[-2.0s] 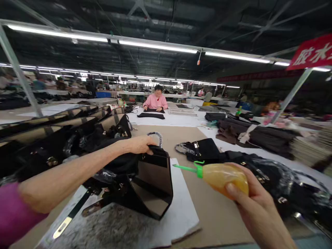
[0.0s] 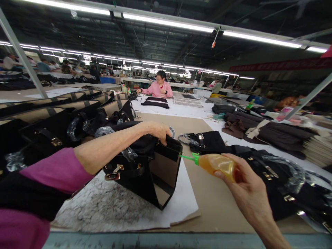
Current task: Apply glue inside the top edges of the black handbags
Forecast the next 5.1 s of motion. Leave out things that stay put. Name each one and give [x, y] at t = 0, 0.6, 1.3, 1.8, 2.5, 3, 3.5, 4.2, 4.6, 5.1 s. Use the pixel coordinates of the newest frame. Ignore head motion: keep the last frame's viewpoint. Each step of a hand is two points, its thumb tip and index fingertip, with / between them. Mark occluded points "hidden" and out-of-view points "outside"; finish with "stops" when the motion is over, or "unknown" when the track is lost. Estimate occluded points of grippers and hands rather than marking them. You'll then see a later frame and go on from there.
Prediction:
glue bottle with green nozzle: [215, 165] [207, 186] [200, 197] [199, 187] [194, 186] [195, 189] [193, 197] [192, 206] [193, 218] [192, 236]
black handbag with wrapped handles: [146, 169] [149, 170] [145, 175] [137, 178] [135, 196] [133, 199] [133, 201] stops
left hand: [164, 145]/[168, 146] [165, 147]/[169, 148] [166, 155]/[169, 157] [145, 157]/[149, 159] [146, 174]/[154, 173] [146, 176]/[155, 173] [145, 178]/[155, 175] [146, 179]/[155, 176] stops
right hand: [218, 170]/[223, 158] [208, 189]/[209, 178] [200, 199]/[202, 189] [201, 186]/[203, 181] [194, 186]/[197, 180] [197, 187]/[198, 183] [195, 193]/[195, 190] [195, 201]/[192, 199] [195, 211]/[190, 207] [194, 229]/[187, 220]

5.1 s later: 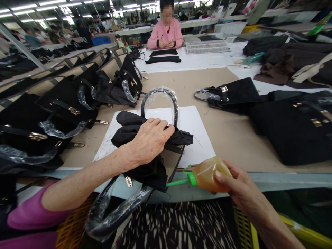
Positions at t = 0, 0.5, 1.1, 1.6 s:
right hand: [214, 171]/[205, 164] [218, 169]/[210, 165] [219, 172]/[212, 168] [218, 177]/[215, 167]

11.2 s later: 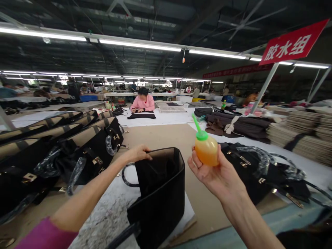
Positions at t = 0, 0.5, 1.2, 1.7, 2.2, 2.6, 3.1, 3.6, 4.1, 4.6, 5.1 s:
glue bottle with green nozzle: [206, 149] [188, 144] [198, 152] [201, 155] [204, 160] [199, 164] [208, 169] [218, 171] [228, 173] [209, 160] [199, 155]
black handbag with wrapped handles: [158, 194] [158, 193] [156, 193] [140, 204] [152, 197] [157, 195] [162, 194] [165, 193] [141, 191] [132, 191] [134, 191]
left hand: [152, 159]/[148, 161] [151, 155]/[151, 149] [134, 201]/[125, 200] [117, 186]/[116, 184] [145, 179]/[133, 169] [152, 173]/[140, 168] [146, 174]/[147, 168] [144, 158]/[147, 159] [145, 146]/[148, 149] [147, 155]/[147, 158] [148, 156]/[151, 159]
right hand: [213, 144]/[203, 142] [194, 137]/[191, 137] [204, 148]/[201, 144] [206, 146]/[200, 142] [209, 150]/[203, 148] [205, 152]/[196, 149] [213, 156]/[203, 154] unknown

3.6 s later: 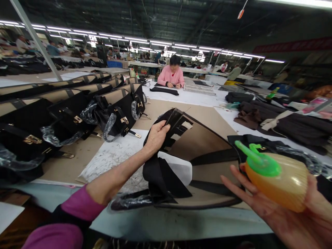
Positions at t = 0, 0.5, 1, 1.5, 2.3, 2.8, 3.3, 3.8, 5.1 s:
glue bottle with green nozzle: [263, 161] [275, 167] [254, 147] [241, 137] [240, 141] [241, 146] [235, 154] [224, 168] [214, 175]
black handbag with wrapped handles: [187, 163] [166, 153] [155, 151] [157, 152] [157, 154] [158, 154] [159, 153] [161, 151] [160, 148]
left hand: [171, 126]/[172, 129] [176, 115]/[177, 119] [173, 125]/[173, 128] [174, 126]/[176, 130] [174, 128]/[177, 132] [174, 129]/[177, 133] [176, 130]/[178, 134] [179, 131]/[179, 135] [177, 130]/[180, 131]

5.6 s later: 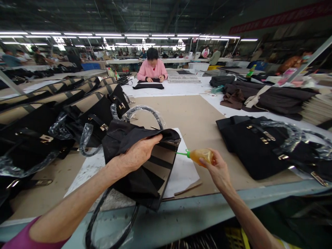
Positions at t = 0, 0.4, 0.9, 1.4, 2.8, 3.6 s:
glue bottle with green nozzle: [201, 157] [198, 161] [197, 168] [196, 173] [201, 200] [200, 208]
left hand: [152, 145]/[160, 139] [154, 145]/[160, 139] [155, 145]/[161, 139] [156, 145]/[162, 139] [158, 145]/[163, 140] [160, 145]/[164, 140]
right hand: [201, 157]/[205, 151] [197, 162]/[200, 154] [198, 167]/[200, 160] [198, 171]/[198, 166] [204, 195]/[198, 188] [203, 203]/[198, 195]

